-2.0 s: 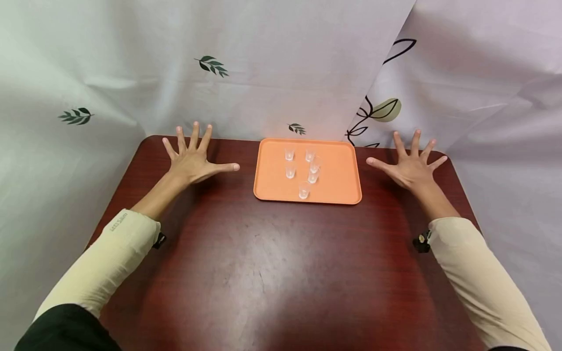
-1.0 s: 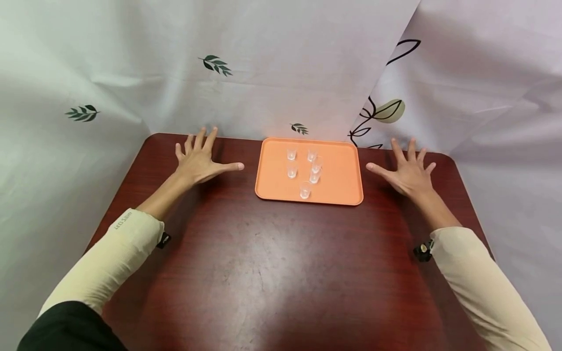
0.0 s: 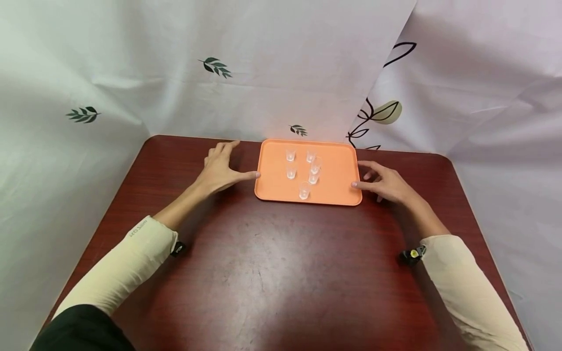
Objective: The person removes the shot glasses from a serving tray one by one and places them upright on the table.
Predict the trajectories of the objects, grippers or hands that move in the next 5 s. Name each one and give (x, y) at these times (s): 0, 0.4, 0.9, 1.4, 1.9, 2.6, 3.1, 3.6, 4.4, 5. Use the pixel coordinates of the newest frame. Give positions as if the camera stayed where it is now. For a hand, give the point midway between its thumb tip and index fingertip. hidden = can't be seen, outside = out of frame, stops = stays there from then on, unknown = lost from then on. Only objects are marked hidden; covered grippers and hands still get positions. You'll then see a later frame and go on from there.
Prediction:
clear shot glass: (291, 173) (291, 173) (291, 173) (291, 173) (291, 173) (290, 171) (281, 165) (269, 158) (246, 152) (231, 148)
left hand: (243, 157) (252, 159) (269, 165) (282, 168) (289, 169) (289, 171) (281, 164) (267, 157) (243, 150) (228, 145)

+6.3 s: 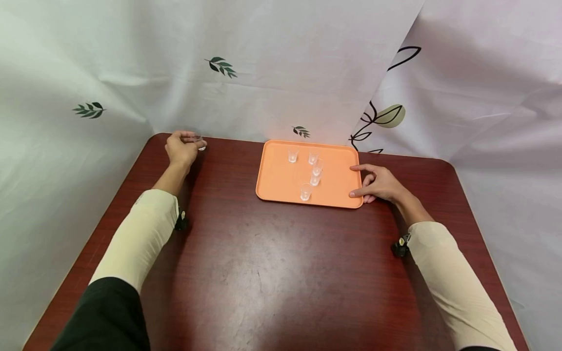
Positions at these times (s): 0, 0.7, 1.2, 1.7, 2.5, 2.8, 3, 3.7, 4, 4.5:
left hand: (195, 137) (189, 138) (184, 138) (181, 142) (186, 148) (193, 150) (199, 150) (227, 157) (239, 162) (256, 170)

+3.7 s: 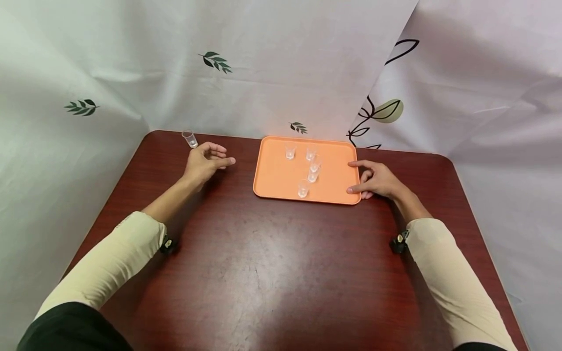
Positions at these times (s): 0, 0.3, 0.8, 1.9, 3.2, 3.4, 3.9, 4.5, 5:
clear shot glass: (303, 190) (303, 190) (303, 190) (303, 190) (303, 189) (302, 188) (294, 183) (283, 177) (270, 171)
left hand: (223, 155) (236, 159) (253, 167) (285, 180) (303, 187) (302, 187) (293, 183) (281, 176) (268, 169)

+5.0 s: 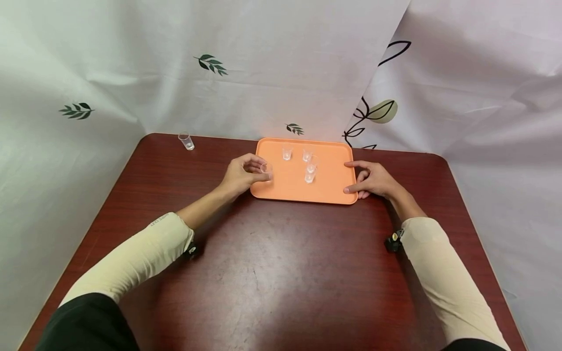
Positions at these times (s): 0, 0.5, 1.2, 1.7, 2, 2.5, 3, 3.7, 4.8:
clear shot glass: (267, 173) (253, 164) (237, 161) (221, 159) (213, 159) (205, 159) (194, 156) (187, 152) (172, 145)
left hand: (264, 170) (250, 160) (232, 158) (215, 155) (207, 156) (198, 156) (188, 153) (179, 147) (162, 140)

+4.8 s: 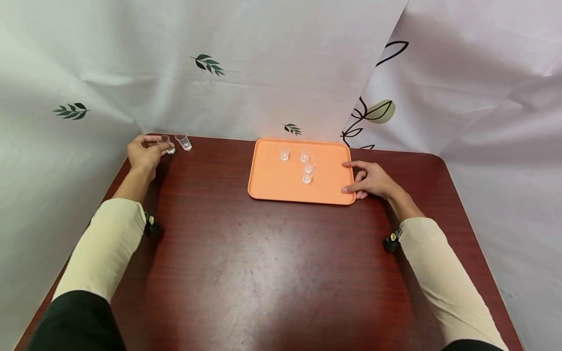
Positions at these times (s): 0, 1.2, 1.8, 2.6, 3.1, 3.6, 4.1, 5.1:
left hand: (159, 140) (156, 138) (151, 145) (154, 153) (169, 156) (188, 159) (213, 162) (247, 158)

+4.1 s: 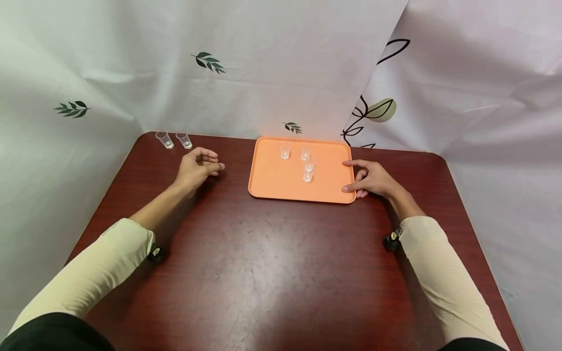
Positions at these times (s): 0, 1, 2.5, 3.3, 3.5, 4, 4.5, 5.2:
left hand: (213, 160) (247, 156) (297, 172) (306, 172) (307, 173) (308, 174) (308, 174) (300, 174)

